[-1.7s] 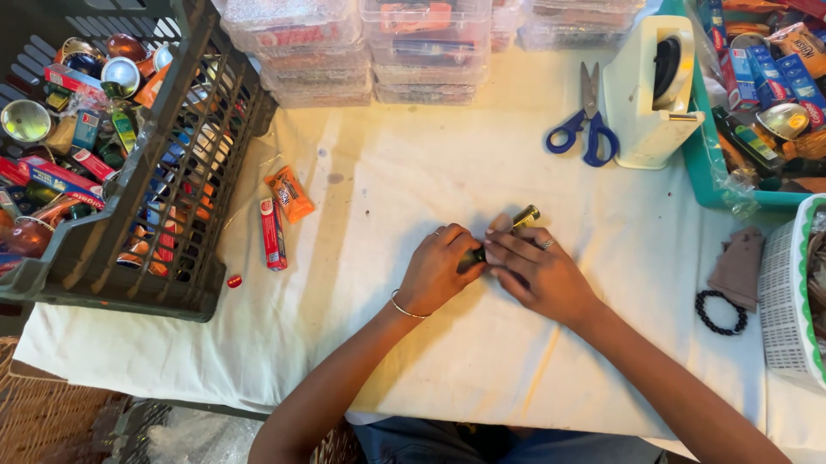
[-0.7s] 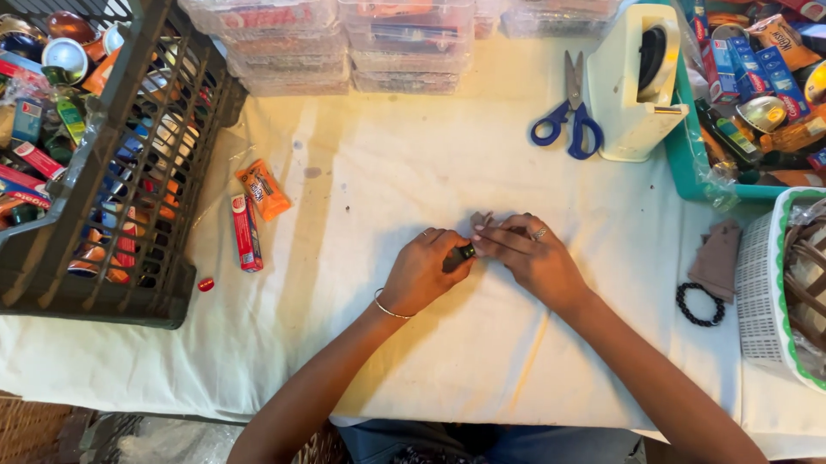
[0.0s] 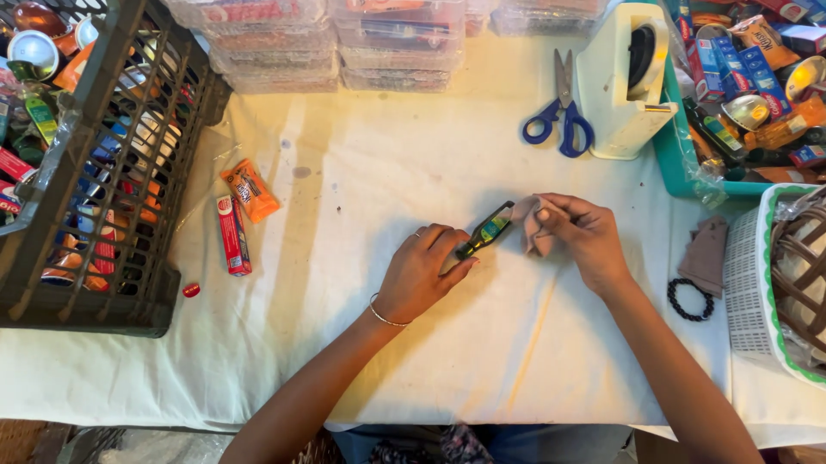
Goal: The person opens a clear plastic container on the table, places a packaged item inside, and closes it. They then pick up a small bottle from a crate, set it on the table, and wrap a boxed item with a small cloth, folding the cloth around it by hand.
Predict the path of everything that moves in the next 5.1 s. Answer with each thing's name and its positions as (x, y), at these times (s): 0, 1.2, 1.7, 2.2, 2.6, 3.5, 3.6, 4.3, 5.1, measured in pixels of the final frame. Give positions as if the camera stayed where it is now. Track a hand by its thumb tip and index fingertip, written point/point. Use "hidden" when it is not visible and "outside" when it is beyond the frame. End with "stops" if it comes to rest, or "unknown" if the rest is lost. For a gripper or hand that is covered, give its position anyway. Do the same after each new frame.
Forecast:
small dark green bottle: (485, 232) (475, 235) (466, 247) (479, 237) (471, 233) (439, 184) (427, 149) stops
small orange snack packet: (249, 191) (249, 191) (249, 191) (249, 191) (249, 191) (338, 189) (359, 197) (483, 232) (490, 211)
small brown cloth: (538, 224) (469, 223) (494, 218) (467, 231) (508, 209) (468, 197) (476, 187) (496, 215) (514, 192)
left hand: (475, 263)/(464, 240) (460, 264)/(458, 243) (457, 264)/(455, 244) (461, 264)/(450, 228) (449, 255)/(438, 230) (349, 213)/(336, 181) (369, 230)/(360, 193) (480, 258)/(478, 229) (471, 266)/(469, 231)
right hand: (542, 213)/(534, 201) (484, 251)/(462, 232) (526, 242)/(506, 232) (487, 262)/(463, 242) (531, 233)/(509, 218) (471, 220)/(459, 205) (483, 204)/(471, 184) (511, 233)/(495, 209) (533, 223)/(521, 207)

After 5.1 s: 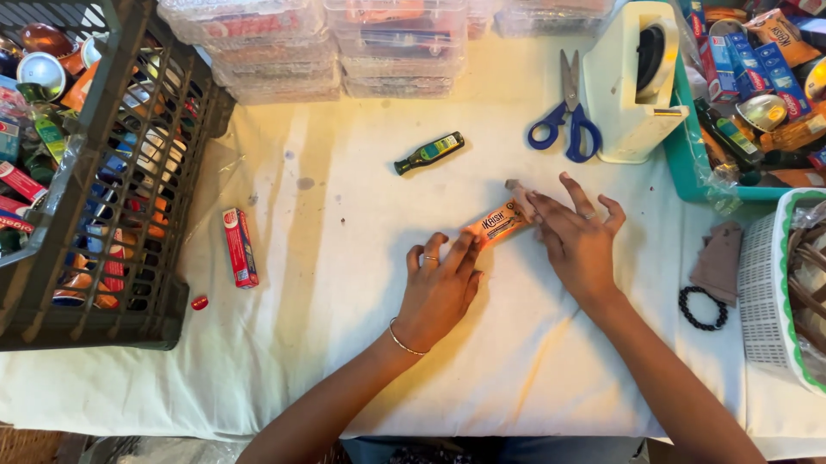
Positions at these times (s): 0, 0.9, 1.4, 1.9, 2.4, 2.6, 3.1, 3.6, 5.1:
small orange snack packet: (497, 224) (491, 231) (484, 243) (484, 241) (478, 240) (477, 244) (488, 245) (495, 244) (485, 241)
small brown cloth: (521, 200) (518, 216) (506, 211) (505, 221) (465, 247) (486, 235) (509, 227) (525, 224) (508, 213)
left hand: (477, 277)/(474, 241) (477, 275)/(474, 241) (461, 259)/(459, 231) (461, 260)/(454, 244) (460, 266)/(455, 256) (461, 267)/(454, 256) (473, 276)/(461, 256) (475, 278)/(466, 258) (469, 260)/(458, 227)
right hand: (541, 232)/(528, 216) (542, 233)/(530, 217) (522, 238)/(516, 208) (522, 245)/(506, 218) (486, 272)/(469, 246) (507, 258)/(487, 229) (531, 246)/(515, 228) (528, 238)/(525, 215) (522, 240)/(520, 212)

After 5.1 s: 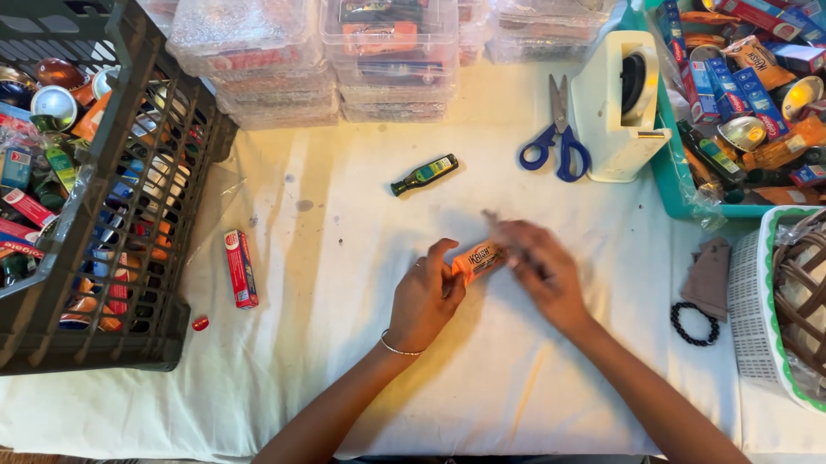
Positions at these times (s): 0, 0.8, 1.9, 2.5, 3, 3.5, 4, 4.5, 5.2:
small orange snack packet: (478, 260) (469, 263) (478, 251) (473, 258) (482, 251) (466, 262) (463, 262) (457, 259) (472, 264)
small brown cloth: (501, 232) (491, 239) (458, 253) (520, 245) (466, 263) (481, 251) (474, 236) (466, 234) (482, 229)
left hand: (463, 279)/(451, 246) (453, 277)/(445, 249) (454, 274)/(437, 235) stops
right hand: (515, 258)/(512, 231) (504, 266)/(493, 246) (470, 296)/(461, 252) (544, 237)/(535, 236) (473, 303)/(466, 262) (479, 285)/(486, 236) (475, 292)/(480, 244) (469, 297)/(467, 252) (478, 294)/(487, 249)

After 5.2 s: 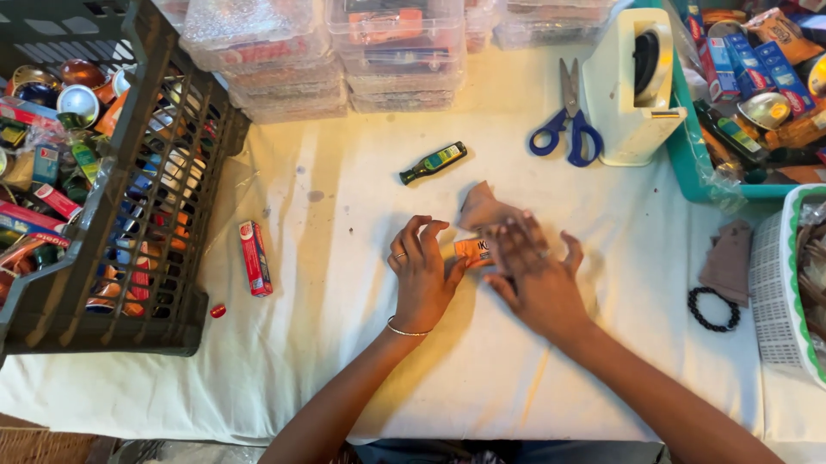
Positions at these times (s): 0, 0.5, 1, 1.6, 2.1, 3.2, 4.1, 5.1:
small orange snack packet: (480, 251) (474, 254) (467, 257) hidden hidden (491, 251) (482, 257) (495, 261)
small brown cloth: (490, 217) (471, 225) (469, 226) (472, 230) (465, 232) (473, 252) (492, 235) (498, 261)
left hand: (463, 262)/(442, 224) (462, 267)/(444, 226) (462, 267)/(441, 227) (464, 269)/(444, 227) (461, 270)/(444, 227) (459, 274)/(445, 226) (465, 269)/(446, 227) (473, 265)/(468, 251)
right hand: (487, 282)/(496, 237) (479, 289)/(485, 251) (485, 282)/(491, 246) (476, 293)/(483, 253) (476, 291)/(482, 252) (489, 297)/(487, 269) (491, 281)/(503, 235) (525, 269)/(517, 253)

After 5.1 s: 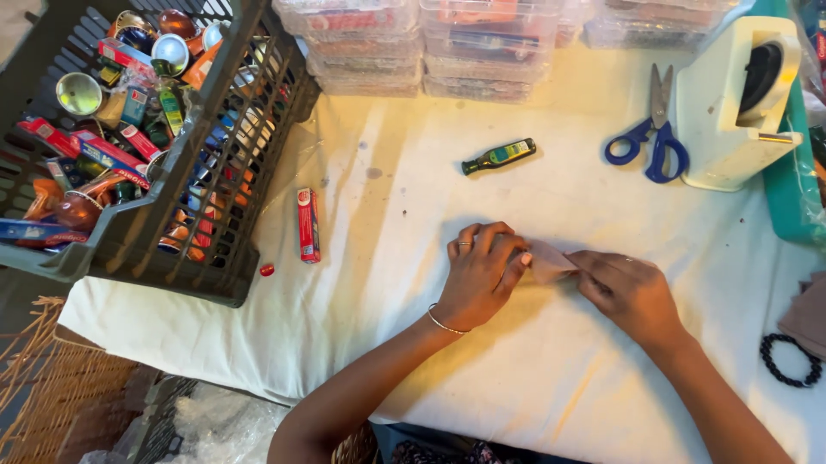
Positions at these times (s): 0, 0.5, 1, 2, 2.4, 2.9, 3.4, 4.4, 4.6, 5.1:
small orange snack packet: (548, 262) (555, 265) hidden hidden (540, 262) (556, 258) (545, 263) (533, 250) (544, 247) (527, 256)
small brown cloth: (551, 262) (587, 228) (521, 251) (531, 244) (542, 242) (584, 221) (551, 252) (531, 224) (574, 207) (523, 239)
left hand: (526, 262)/(522, 247) (522, 268)/(518, 254) (494, 263)/(494, 217) (526, 285)/(523, 275) (531, 282)/(525, 270) (528, 280)/(532, 263) (522, 269)/(522, 258) (512, 261)/(504, 222) (514, 259)/(505, 223) unknown
right hand: (580, 275)/(574, 256) (611, 242)/(608, 222) (560, 288)/(542, 257) (548, 288)/(541, 255) (568, 280)/(552, 245) (610, 253)/(598, 230) (584, 272)/(574, 250) (552, 276)/(548, 232) (586, 255)/(586, 214) (539, 291)/(539, 243)

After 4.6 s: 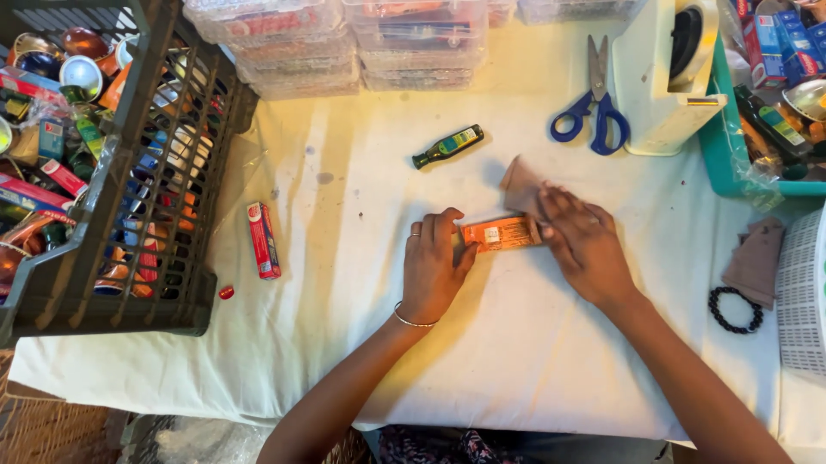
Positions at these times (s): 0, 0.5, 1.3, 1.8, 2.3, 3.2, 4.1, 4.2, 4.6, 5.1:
small orange snack packet: (501, 233) (486, 244) (486, 244) (494, 243) (491, 236) (495, 235) (509, 226) (511, 224) (508, 239) (516, 224)
small brown cloth: (527, 191) (481, 227) (483, 227) (484, 221) (501, 209) (505, 202) (480, 229) (479, 227) (492, 217) (483, 230)
right hand: (542, 237)/(538, 196) (500, 277)/(496, 229) (502, 277)/(498, 230) (507, 266)/(498, 223) (531, 247)/(517, 212) (522, 248)/(516, 207) (498, 265)/(483, 232) (498, 265)/(483, 233) (513, 254)/(498, 220) (518, 257)/(505, 223)

